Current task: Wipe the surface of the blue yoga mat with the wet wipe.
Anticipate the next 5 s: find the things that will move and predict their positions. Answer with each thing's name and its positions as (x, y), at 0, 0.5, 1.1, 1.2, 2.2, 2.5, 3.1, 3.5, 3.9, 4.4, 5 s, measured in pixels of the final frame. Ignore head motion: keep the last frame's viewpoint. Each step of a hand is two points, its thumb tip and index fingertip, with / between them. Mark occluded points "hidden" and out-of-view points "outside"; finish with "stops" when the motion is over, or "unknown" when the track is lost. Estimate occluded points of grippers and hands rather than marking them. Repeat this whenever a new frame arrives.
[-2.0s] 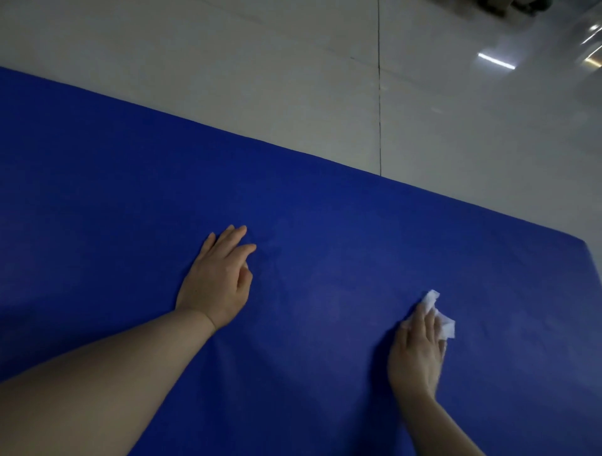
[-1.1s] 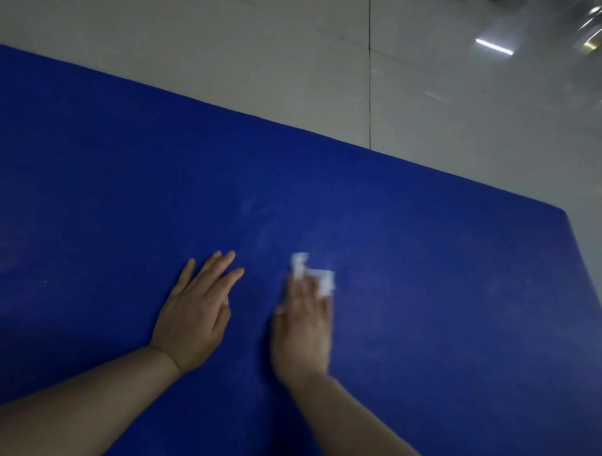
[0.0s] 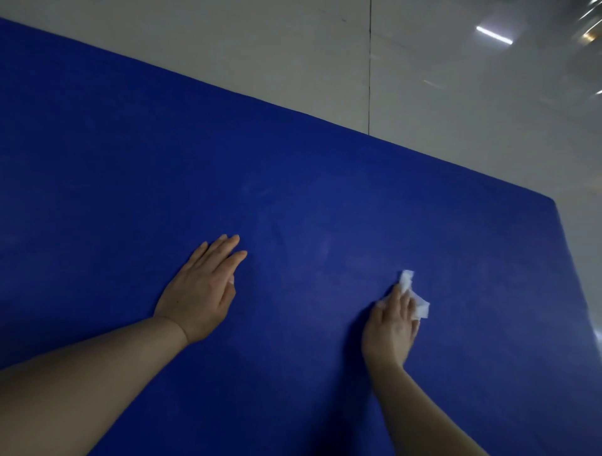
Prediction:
white wet wipe: (410, 298) (396, 302) (390, 313) (414, 318) (335, 265) (273, 228) (288, 355) (382, 340) (407, 372) (294, 392) (292, 393)
left hand: (231, 273)/(242, 247) (230, 272)/(242, 250) (233, 307)/(245, 287) (236, 321)/(247, 307) (233, 319)/(245, 302) (239, 314)/(247, 301) (235, 337)/(245, 298) stops
right hand: (386, 305)/(405, 277) (376, 311)/(390, 280) (370, 326)/(385, 292) (388, 328)/(408, 302) (317, 283)/(329, 247) (261, 259)/(256, 230) (265, 403)/(269, 352) (356, 360)/(373, 327) (380, 385)/(399, 354) (264, 444)/(272, 392) (262, 450)/(269, 397)

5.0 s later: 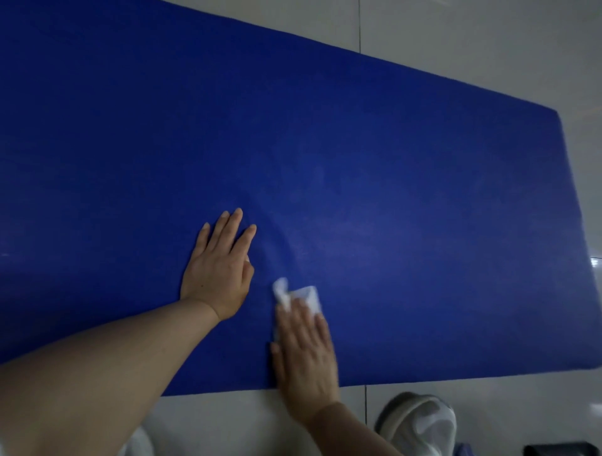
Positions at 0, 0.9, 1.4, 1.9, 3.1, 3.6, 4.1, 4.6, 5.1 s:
white wet wipe: (298, 299) (347, 255) (407, 190) (446, 96) (502, 93) (478, 90) (427, 99) (404, 118) (465, 134)
left hand: (245, 254)/(249, 221) (249, 257)/(259, 228) (350, 174)/(358, 140) (372, 108)/(366, 84) (371, 107)/(357, 97) (372, 108)/(359, 97) stops
right hand: (276, 341)/(278, 303) (324, 282)/(335, 248) (382, 210)/(399, 178) (439, 121)/(449, 82) (483, 99)/(493, 88) (467, 107)/(477, 77) (420, 123)/(418, 90) (397, 143)/(395, 115) (447, 156)/(456, 126)

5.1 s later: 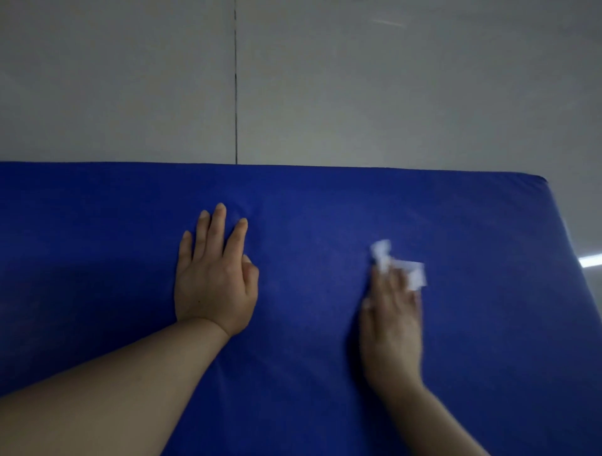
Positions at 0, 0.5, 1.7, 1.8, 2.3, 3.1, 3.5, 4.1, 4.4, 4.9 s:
white wet wipe: (398, 267) (472, 277) (441, 281) (441, 282) (277, 356) (461, 332) (296, 409) (295, 440) (293, 443) (516, 408)
left hand: (243, 254)/(236, 220) (241, 252)/(235, 218) (242, 328)/(230, 283) (243, 341)/(232, 297) (242, 357)/(234, 309) (236, 396)/(229, 338) (235, 384)/(229, 337) (235, 384)/(230, 334) (233, 421)/(232, 370) outside/(244, 424)
right hand: (374, 304)/(382, 253) (442, 302)/(457, 266) (413, 309)/(423, 275) (414, 308)/(423, 273) (273, 411)/(253, 354) (444, 358)/(453, 311) outside/(277, 410) outside/(278, 435) outside/(269, 443) (486, 423)/(500, 381)

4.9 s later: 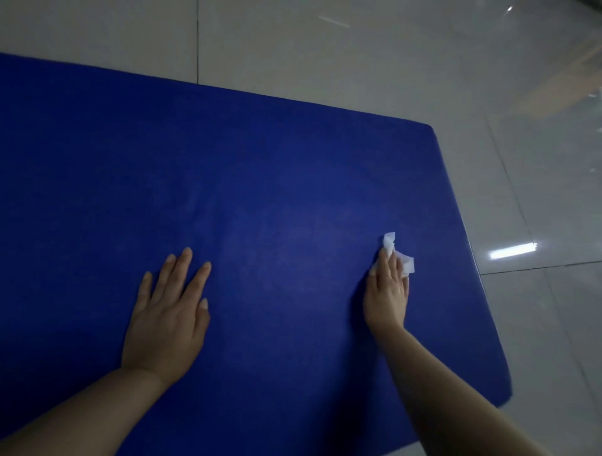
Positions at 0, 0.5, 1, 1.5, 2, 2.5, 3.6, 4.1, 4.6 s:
white wet wipe: (396, 257) (296, 268) (261, 301) (360, 271) (381, 278) (281, 329) (314, 352) (343, 341) (294, 385)
left hand: (202, 298)/(201, 265) (204, 300)/(203, 263) (200, 299)/(202, 258) (201, 298)/(202, 257) (204, 354)/(208, 312) stops
right hand: (378, 270)/(388, 243) (294, 298)/(284, 261) (249, 342)/(242, 294) (343, 292)/(353, 257) (367, 297)/(375, 268) (280, 374)/(268, 327) (290, 393)/(301, 347) (319, 372)/(331, 332) (287, 435)/(282, 387)

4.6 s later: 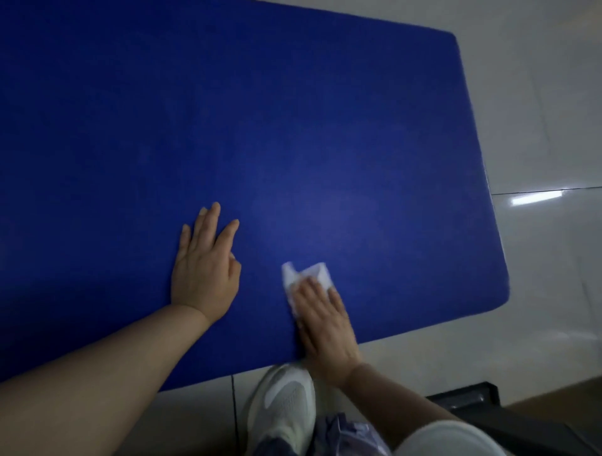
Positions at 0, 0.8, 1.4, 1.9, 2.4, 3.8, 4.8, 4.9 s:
white wet wipe: (306, 280) (367, 269) (393, 201) (384, 129) (374, 59) (342, 11) (370, 26) (411, 31)
left hand: (227, 252)/(230, 218) (289, 226)/(292, 188) (320, 177)/(329, 146) unknown
right hand: (300, 317)/(296, 282) (346, 299)/(358, 260) (377, 225)/(384, 196) unknown

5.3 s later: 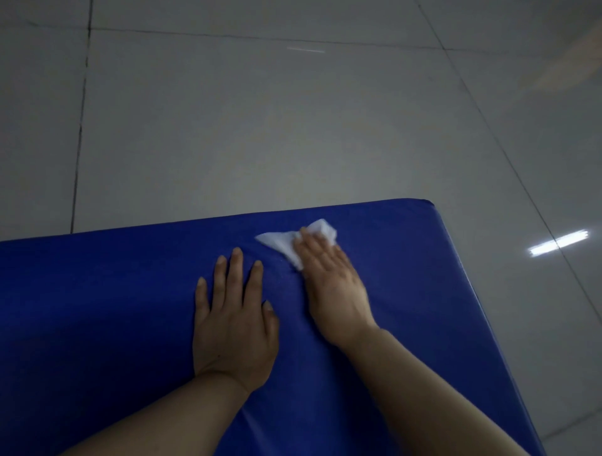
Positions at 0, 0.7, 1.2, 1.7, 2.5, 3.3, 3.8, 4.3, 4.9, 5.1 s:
white wet wipe: (298, 242) (329, 266) (304, 311) (415, 271) (415, 271) (358, 202) (363, 243) (406, 262) (445, 282) (337, 337)
left hand: (263, 302)/(250, 267) (265, 301)/(252, 264) (268, 298)/(254, 259) (262, 296)/(251, 258) (266, 307)/(255, 274) (268, 306)/(261, 278) (267, 306)/(262, 275) (268, 301)/(263, 268) (271, 302)/(264, 263) (272, 302)/(264, 262)
right hand: (314, 270)/(299, 235) (344, 294)/(330, 260) (308, 348)/(292, 305) (409, 296)/(414, 264) (412, 293)/(415, 260) (360, 221)/(352, 199) (358, 273)/(350, 240) (395, 283)/(394, 252) (430, 299)/(434, 269) (340, 368)/(329, 328)

